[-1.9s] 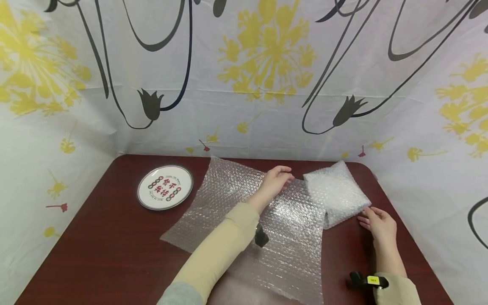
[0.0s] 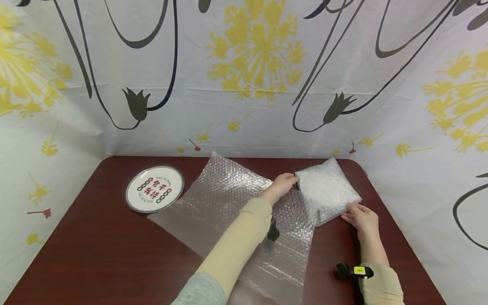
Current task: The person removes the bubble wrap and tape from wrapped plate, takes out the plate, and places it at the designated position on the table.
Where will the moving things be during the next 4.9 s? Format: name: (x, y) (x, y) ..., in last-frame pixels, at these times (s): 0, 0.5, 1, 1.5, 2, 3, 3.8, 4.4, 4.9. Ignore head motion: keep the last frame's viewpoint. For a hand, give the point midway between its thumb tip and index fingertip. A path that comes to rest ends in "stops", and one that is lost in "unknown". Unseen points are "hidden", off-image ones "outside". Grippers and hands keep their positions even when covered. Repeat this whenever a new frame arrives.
white plate with teal lettered rim: (327, 190) (327, 190) (327, 189) (329, 184) (335, 177) (341, 165) (326, 173) (298, 185) (277, 195)
whitish bubble wrap sheet: (327, 191) (327, 190) (327, 191) (329, 185) (335, 178) (341, 167) (326, 175) (298, 187) (277, 197)
left hand: (301, 176) (306, 181) (306, 181) (305, 178) (307, 172) (316, 165) (298, 177) (272, 192) (252, 202)
right hand: (355, 204) (354, 205) (353, 204) (357, 197) (366, 189) (378, 179) (361, 189) (332, 201) (311, 210)

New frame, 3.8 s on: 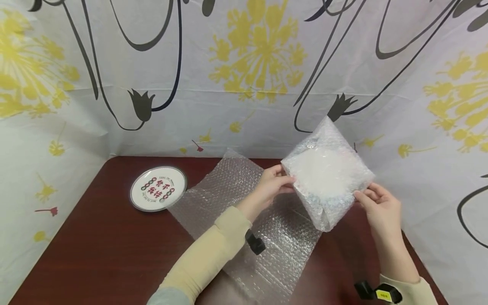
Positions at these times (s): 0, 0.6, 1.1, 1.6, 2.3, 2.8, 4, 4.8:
white plate with teal lettered rim: (327, 173) (300, 185) (279, 195) (264, 201) (254, 208) stops
whitish bubble wrap sheet: (327, 175) (300, 186) (279, 196) (264, 203) (255, 209) stops
left hand: (300, 176) (274, 191) (255, 201) (241, 208) (231, 218) (231, 220) (231, 212) (231, 213)
right hand: (362, 188) (334, 200) (313, 209) (298, 213) (285, 217) (283, 217) (289, 206) (260, 192)

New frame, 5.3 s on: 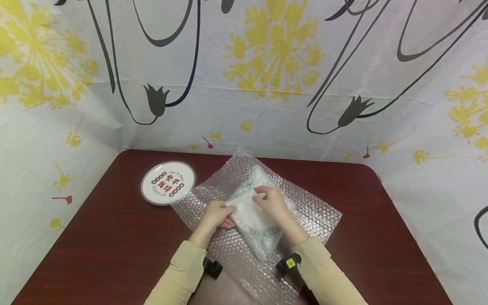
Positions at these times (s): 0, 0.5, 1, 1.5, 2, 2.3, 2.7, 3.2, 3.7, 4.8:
right hand: (258, 194) (257, 195) (257, 197) (258, 198) (259, 199) (261, 199) (265, 197) (268, 195) (275, 192) (309, 208)

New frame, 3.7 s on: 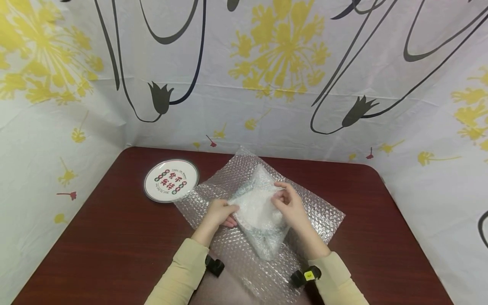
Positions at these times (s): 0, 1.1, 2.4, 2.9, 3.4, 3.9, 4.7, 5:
left hand: (241, 210) (239, 201) (239, 201) (237, 203) (231, 202) (229, 204) (223, 213) (225, 210)
right hand: (278, 191) (312, 208) (326, 234) (326, 240) (324, 242) (324, 243) (325, 238) (327, 235)

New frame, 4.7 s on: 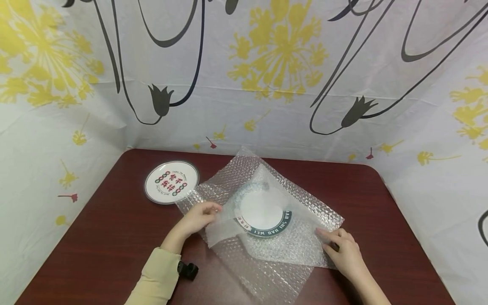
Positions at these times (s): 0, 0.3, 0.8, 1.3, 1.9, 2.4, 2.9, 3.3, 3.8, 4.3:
left hand: (223, 214) (225, 211) (220, 205) (208, 201) (209, 200) (211, 202) (210, 203) (210, 201) (225, 195) (234, 197)
right hand: (325, 238) (327, 235) (329, 234) (330, 235) (329, 236) (329, 237) (328, 232) (330, 228) (325, 226) (316, 229)

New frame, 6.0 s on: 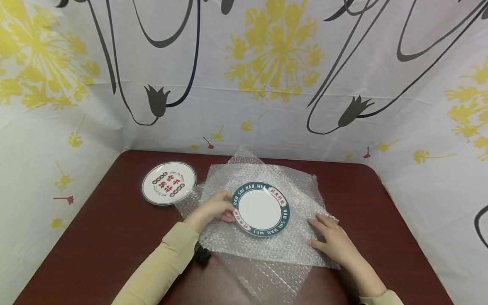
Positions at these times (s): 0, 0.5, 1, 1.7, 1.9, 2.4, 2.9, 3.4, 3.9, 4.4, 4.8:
white plate with teal lettered rim: (261, 209) (258, 207) (251, 201) (227, 186) (219, 183) (205, 178) (194, 175) (186, 173) (177, 175) (173, 177) (170, 179)
left hand: (238, 204) (237, 203) (229, 200) (206, 192) (199, 190) (185, 188) (175, 185) (167, 186) (158, 187) (155, 190) (154, 191)

